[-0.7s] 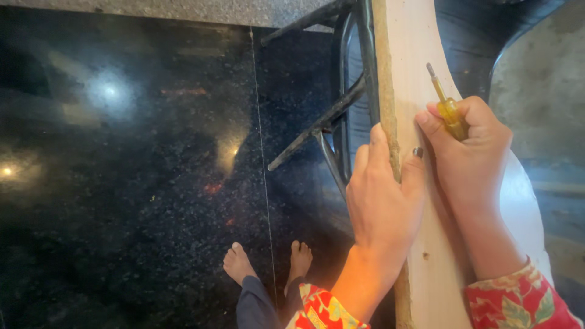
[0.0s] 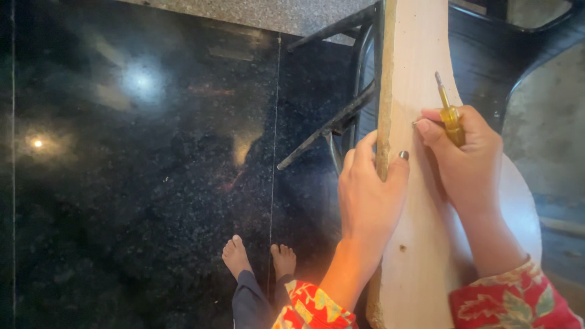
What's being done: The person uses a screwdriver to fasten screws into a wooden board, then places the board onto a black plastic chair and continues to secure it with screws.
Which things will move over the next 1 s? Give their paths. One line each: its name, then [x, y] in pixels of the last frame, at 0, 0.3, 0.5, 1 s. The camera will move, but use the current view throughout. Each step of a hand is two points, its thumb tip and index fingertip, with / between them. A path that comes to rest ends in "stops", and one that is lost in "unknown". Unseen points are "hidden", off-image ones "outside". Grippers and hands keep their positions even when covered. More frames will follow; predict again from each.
light wooden board: [420, 183] [416, 177] [413, 177] [438, 164]
yellow-handled screwdriver: [449, 112] [442, 123] [440, 126] [491, 127]
small metal screw: [415, 122] [410, 130] [407, 130] [443, 136]
left hand: [400, 157]/[377, 128] [394, 151]/[371, 145] [391, 154]/[370, 150] [443, 178]/[409, 146]
right hand: [424, 123]/[428, 117] [421, 131]/[428, 126] [417, 133]/[425, 132] [450, 127]/[460, 128]

